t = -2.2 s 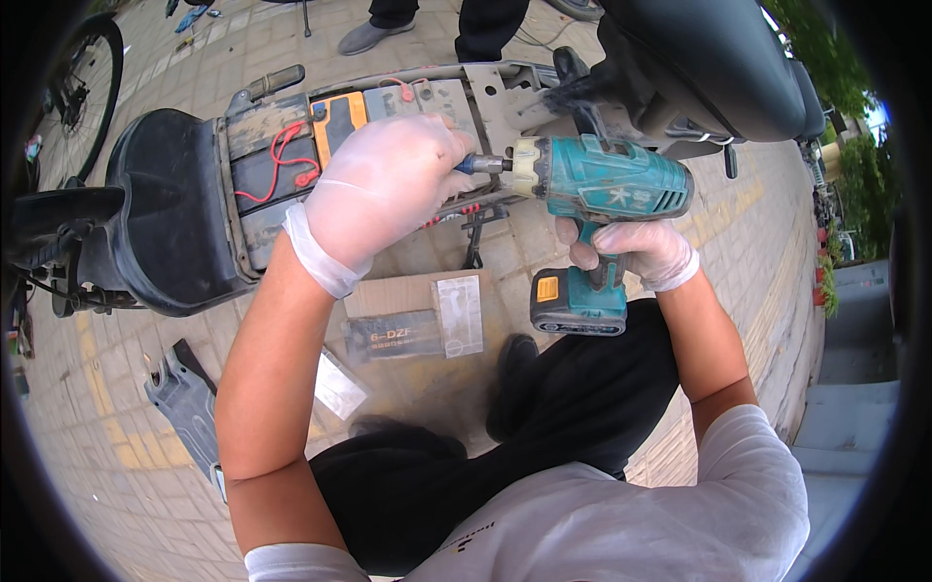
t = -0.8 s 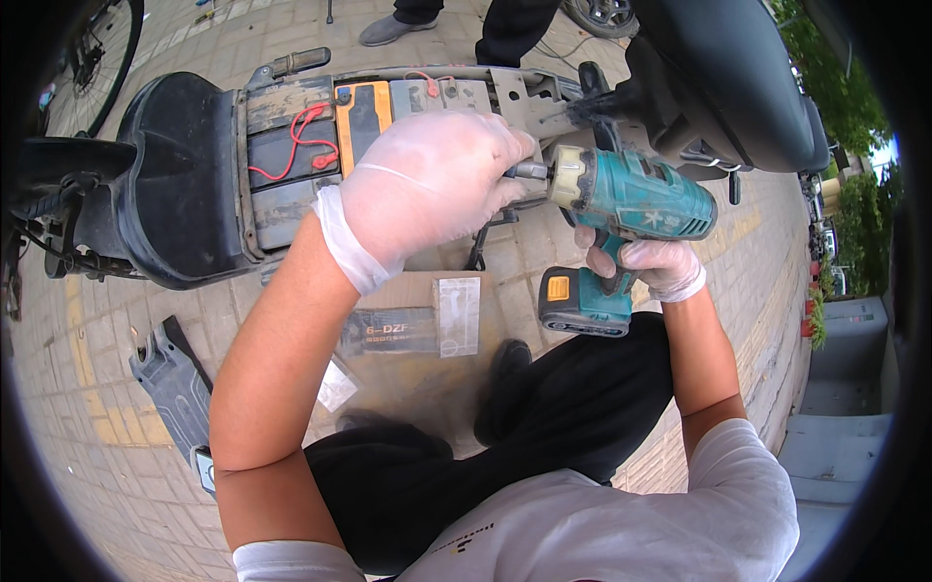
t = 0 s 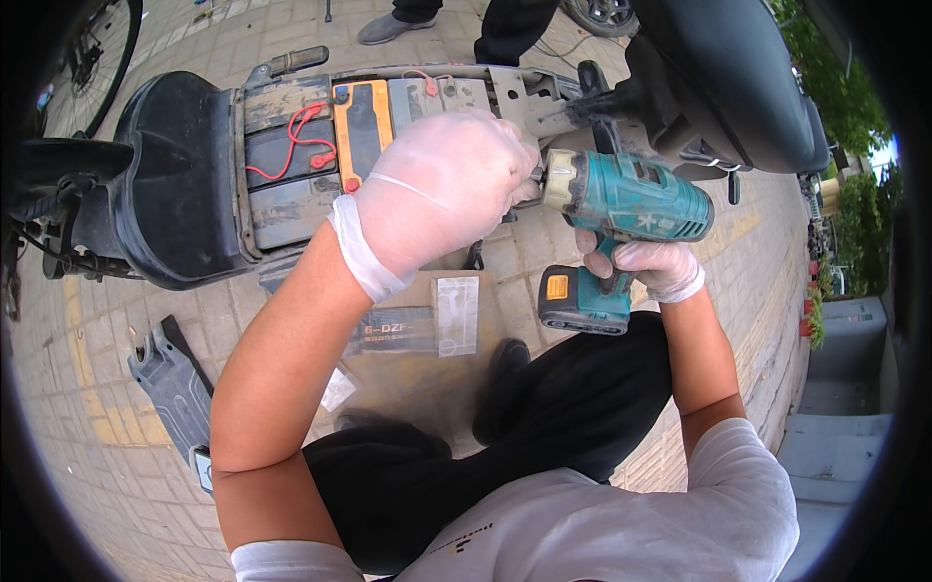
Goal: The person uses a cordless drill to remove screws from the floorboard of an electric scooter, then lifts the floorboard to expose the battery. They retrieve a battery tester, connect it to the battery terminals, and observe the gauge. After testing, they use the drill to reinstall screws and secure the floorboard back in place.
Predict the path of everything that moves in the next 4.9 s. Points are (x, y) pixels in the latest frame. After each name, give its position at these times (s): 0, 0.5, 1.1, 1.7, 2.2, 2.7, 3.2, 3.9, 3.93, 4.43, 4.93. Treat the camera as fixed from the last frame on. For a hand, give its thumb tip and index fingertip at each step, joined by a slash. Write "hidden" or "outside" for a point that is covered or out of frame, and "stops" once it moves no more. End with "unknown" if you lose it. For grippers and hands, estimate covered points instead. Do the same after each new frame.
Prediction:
teal cordless drill: (623, 208) (567, 211) outside hidden hidden hidden hidden hidden hidden hidden hidden
left hand: (518, 188)/(515, 163) (448, 211)/(448, 186) outside unknown
right hand: (626, 260)/(590, 201) (570, 266)/(535, 205) outside unknown

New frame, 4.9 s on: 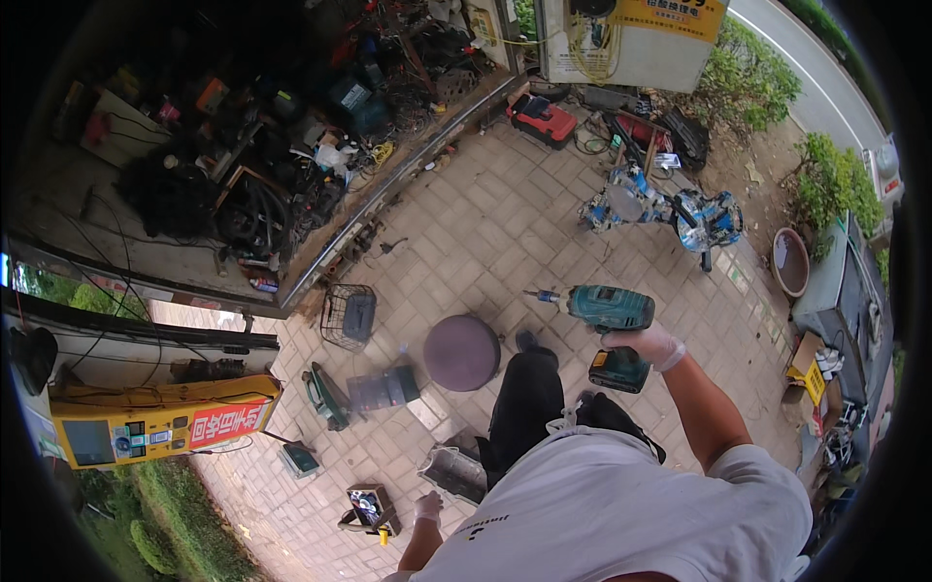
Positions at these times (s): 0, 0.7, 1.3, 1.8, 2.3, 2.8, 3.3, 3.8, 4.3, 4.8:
teal cordless drill: (610, 313) (460, 71) (467, 68) (437, 54) (370, 23) (374, 21) (377, 22) (386, 23) (368, 10) (382, 23)
silver open-end wrench: hidden hidden hidden (402, 98) (322, 75) (340, 35) (347, 40) (347, 30) (352, 30) (356, 42)
left hand: (438, 486)/(442, 492) (398, 134)/(402, 140) (419, 100)/(423, 104) (404, 96)/(404, 96) (345, 66)/(334, 67) (342, 38)/(336, 36) (353, 43)/(341, 38) (351, 32)/(344, 29) (355, 35)/(345, 29) (362, 42)/(355, 42)
right hand: (607, 344)/(594, 315) (460, 82)/(453, 78) (459, 73)/(466, 77) (429, 59)/(436, 63) (370, 25)/(365, 30) (375, 26)/(367, 31) (377, 31)/(369, 35) (381, 33)/(368, 32) (374, 15)/(357, 20) (382, 20)/(373, 36)

